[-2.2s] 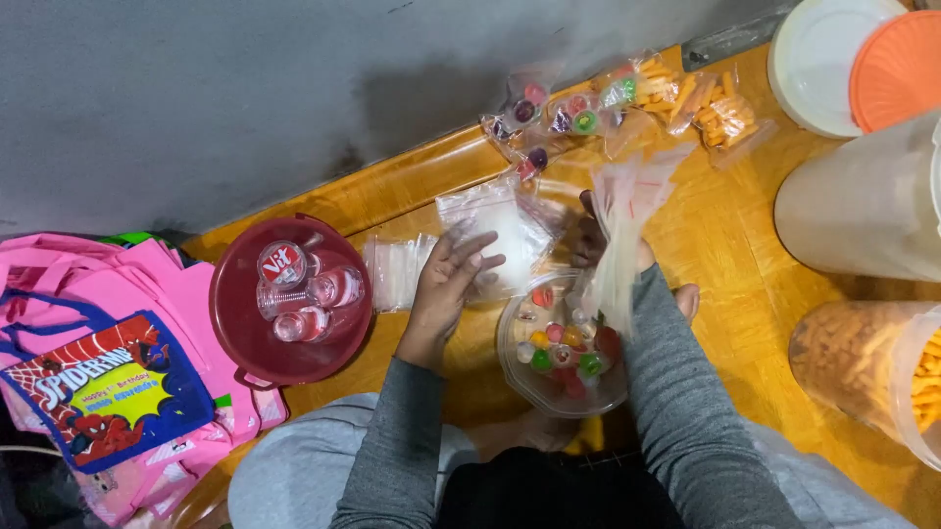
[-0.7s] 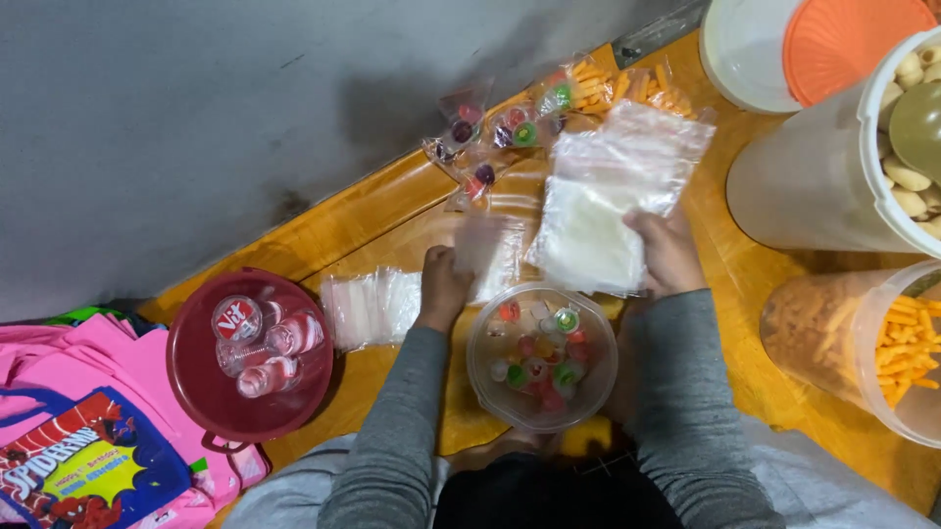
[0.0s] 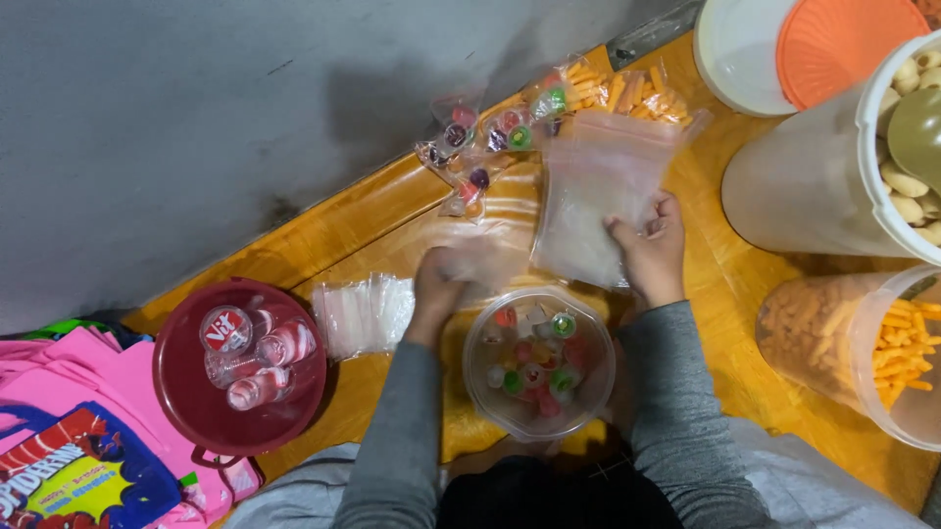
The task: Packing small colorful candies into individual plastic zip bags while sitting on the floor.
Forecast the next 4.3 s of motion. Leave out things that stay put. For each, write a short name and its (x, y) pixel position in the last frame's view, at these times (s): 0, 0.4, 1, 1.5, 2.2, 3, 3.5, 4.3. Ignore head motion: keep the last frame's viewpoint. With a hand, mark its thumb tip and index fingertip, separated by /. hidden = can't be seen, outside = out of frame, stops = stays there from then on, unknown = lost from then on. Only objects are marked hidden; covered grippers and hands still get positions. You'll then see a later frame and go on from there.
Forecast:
stack of larger clear zip bags: (606, 198) (284, 325) (290, 338) (354, 314) (370, 314) stops
stack of small clear zip bags: (482, 257) (458, 233) (433, 250) (454, 241) (438, 264) stops
small clear zip bag: hidden hidden hidden hidden hidden (451, 278) (463, 294) (491, 284)
left hand: (477, 272)/(461, 252) (305, 333)/(293, 322) (286, 344)/(294, 335) (358, 323)/(321, 309) (379, 328)/(364, 320) (438, 316)/(416, 304) (413, 339)/(378, 311) (459, 313)/(459, 291)
right hand: (610, 218)/(639, 194) (450, 282)/(431, 246) (456, 271)/(483, 226) (458, 244)/(470, 231) (455, 278)/(473, 250) (465, 246)/(460, 246) (489, 279)/(485, 274) (524, 267)/(521, 256)

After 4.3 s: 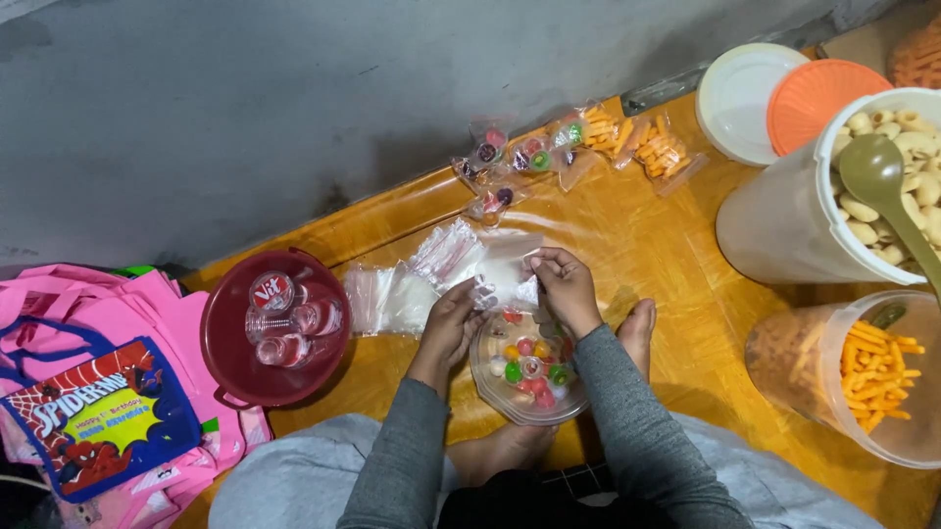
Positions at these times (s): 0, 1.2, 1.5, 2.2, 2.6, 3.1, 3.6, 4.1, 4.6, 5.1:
small clear zip bag: (506, 273) (485, 287) (462, 368) (478, 475) (477, 458) (470, 511) (426, 418) (447, 398) (441, 396) (445, 402)
red jelly candy cup: (513, 316) (513, 316) (513, 316) (513, 316) (513, 316) (513, 316) (513, 316) (513, 316) (500, 330) (486, 345)
pale jelly candy cup: hidden hidden hidden hidden hidden hidden (523, 324) (452, 386) (439, 399) (444, 405)
left hand: (475, 295)/(477, 279) (475, 310)/(451, 282) (476, 373)/(470, 356) (469, 457)/(451, 481) (469, 464)/(449, 444) outside/(499, 484) (450, 409)/(434, 375) (479, 423)/(448, 374) (466, 410)/(445, 369) (472, 419)/(447, 370)
right hand: (536, 260)/(534, 251) (518, 273)/(522, 260) (477, 369)/(473, 328) (667, 346)/(657, 333) (500, 460)/(495, 448) outside (505, 335)/(504, 330) (449, 398)/(449, 371) (494, 337)/(490, 327) (489, 347)/(487, 338)

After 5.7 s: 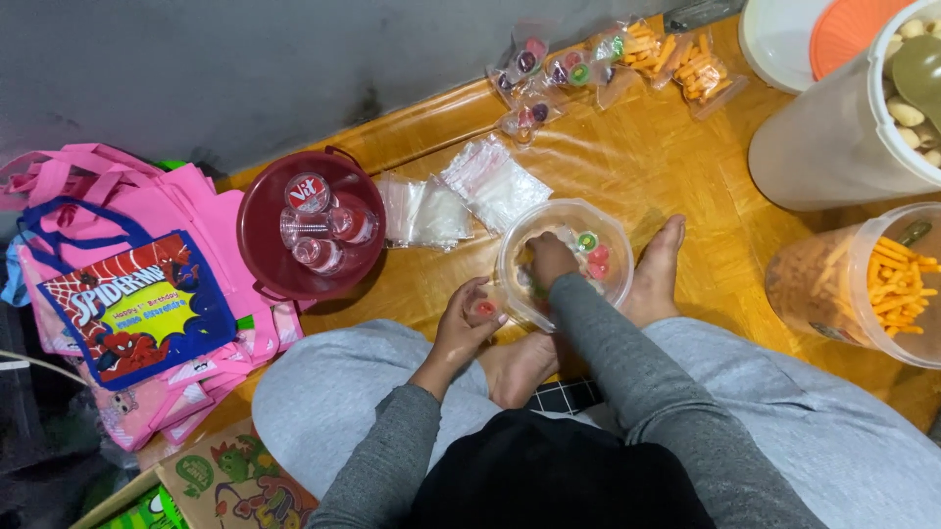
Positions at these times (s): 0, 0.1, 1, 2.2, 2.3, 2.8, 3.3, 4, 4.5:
small clear zip bag: (481, 307) (480, 306) (479, 309) (482, 327) (480, 324) (476, 325) (473, 317) (472, 319) (491, 254)
green jelly candy cup: hidden hidden hidden (474, 326) (470, 321) (476, 322) (465, 317) (473, 318) (503, 241)
left hand: (512, 321)/(490, 279) (510, 322)/(486, 279) (500, 324)/(478, 291) (470, 325)/(464, 300) (489, 337)/(469, 301) (472, 313)/(467, 302) (432, 300)/(435, 299) (453, 305)/(456, 305) (443, 286)/(444, 269)
right hand: (525, 266)/(527, 247) (521, 269)/(520, 250) (527, 301)/(534, 293) (488, 317)/(481, 309) (488, 311)/(479, 301) (488, 305)/(486, 273) (492, 301)/(501, 295) (481, 308)/(484, 305) (523, 216)/(521, 230)

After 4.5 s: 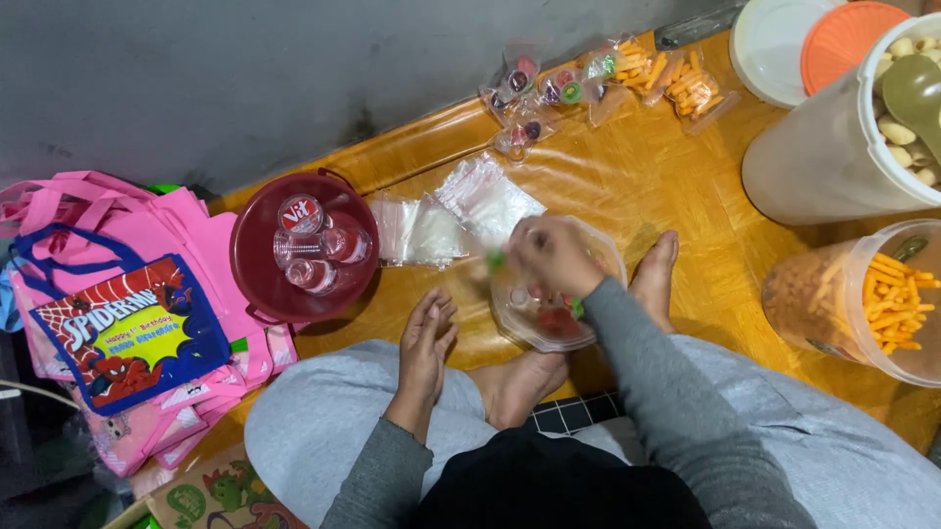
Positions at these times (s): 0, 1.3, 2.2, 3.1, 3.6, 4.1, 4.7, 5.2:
small clear zip bag: (482, 275) (549, 91) stops
green jelly candy cup: (494, 262) (545, 84) stops
pale jelly candy cup: hidden hidden hidden hidden hidden (533, 299) (470, 327) (474, 328)
left hand: (434, 308)/(435, 290) (445, 308)/(457, 284) (456, 316)/(444, 336) (473, 332)/(450, 292) (504, 362)/(483, 307) (498, 346)/(479, 305) stops
right hand: (513, 238)/(511, 251) (463, 331)/(461, 322) (489, 321)/(486, 309) (488, 320)/(495, 325) (542, 281)/(541, 271) (533, 320)/(529, 305) (525, 279)/(527, 277) (531, 320)/(520, 312)

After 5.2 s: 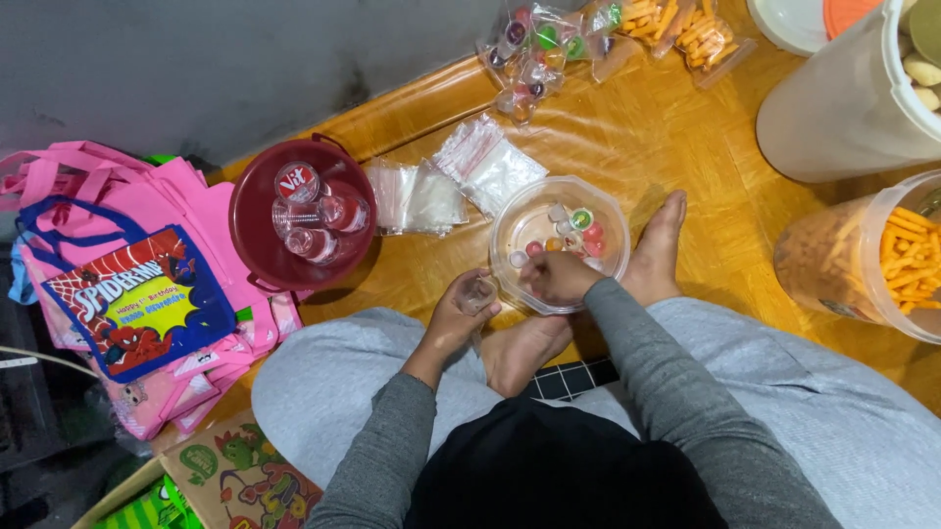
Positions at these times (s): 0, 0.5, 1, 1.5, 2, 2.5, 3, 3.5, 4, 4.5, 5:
small clear zip bag: (475, 294) (477, 301) (474, 298) (473, 297) (478, 300) (469, 298) (492, 309) (477, 292) stops
green jelly candy cup: hidden hidden hidden (489, 280) (480, 302) (475, 303) (471, 303) (467, 304) (463, 301) (476, 303) (473, 301)
orange jelly candy cup: (553, 244) (553, 244) (553, 244) (553, 244) (513, 270) (468, 298) (493, 310) (481, 294) (479, 294) hidden hidden
red jelly candy cup: (534, 250) (478, 301) (474, 301) (469, 303) hidden hidden hidden hidden hidden hidden hidden
left hand: (502, 306)/(485, 267) (503, 317)/(485, 276) (504, 315)/(488, 277) (506, 319)/(486, 271) (507, 316)/(490, 277) (496, 310)/(477, 270) (476, 292)/(480, 276) (461, 277)/(458, 276) (448, 274)/(448, 272) (473, 284)/(471, 279) (468, 280)/(469, 276)
right hand: (534, 285)/(523, 277) (537, 245)/(532, 230) (527, 283)/(529, 254) (474, 293)/(472, 268) (549, 286)/(542, 268) (477, 292)/(476, 285) (490, 294)/(485, 294) (491, 277)/(490, 271) (488, 282)/(489, 276) (482, 282)/(483, 279) (479, 283)/(481, 281)

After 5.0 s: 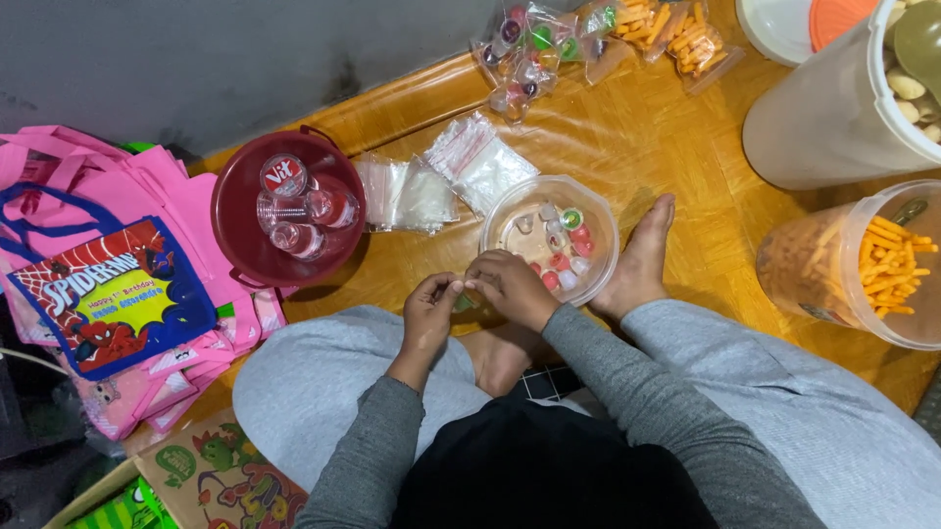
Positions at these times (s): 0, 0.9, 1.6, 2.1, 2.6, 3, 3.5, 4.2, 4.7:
small clear zip bag: (465, 298) (474, 294) (560, 20) stops
small clear zip bag: hidden hidden hidden (485, 164) (489, 150) (460, 238) (471, 281) (476, 309) (463, 295)
green jelly candy cup: (463, 301) (469, 304) (546, 24) stops
left hand: (459, 281)/(460, 277) (444, 276)/(447, 275) (434, 264)/(438, 259) (445, 262)/(449, 261) (447, 262)/(448, 259) (446, 260)/(442, 249) (459, 279)/(455, 287) (481, 329)/(477, 282) (487, 314)/(466, 270)
right hand: (470, 284)/(472, 282) (491, 269)/(512, 268) (491, 171)/(512, 155) (514, 169)/(516, 166) (516, 146)/(511, 141) (456, 253)/(460, 246) (488, 268)/(500, 279) (470, 309)/(470, 308) (527, 248)/(521, 235)

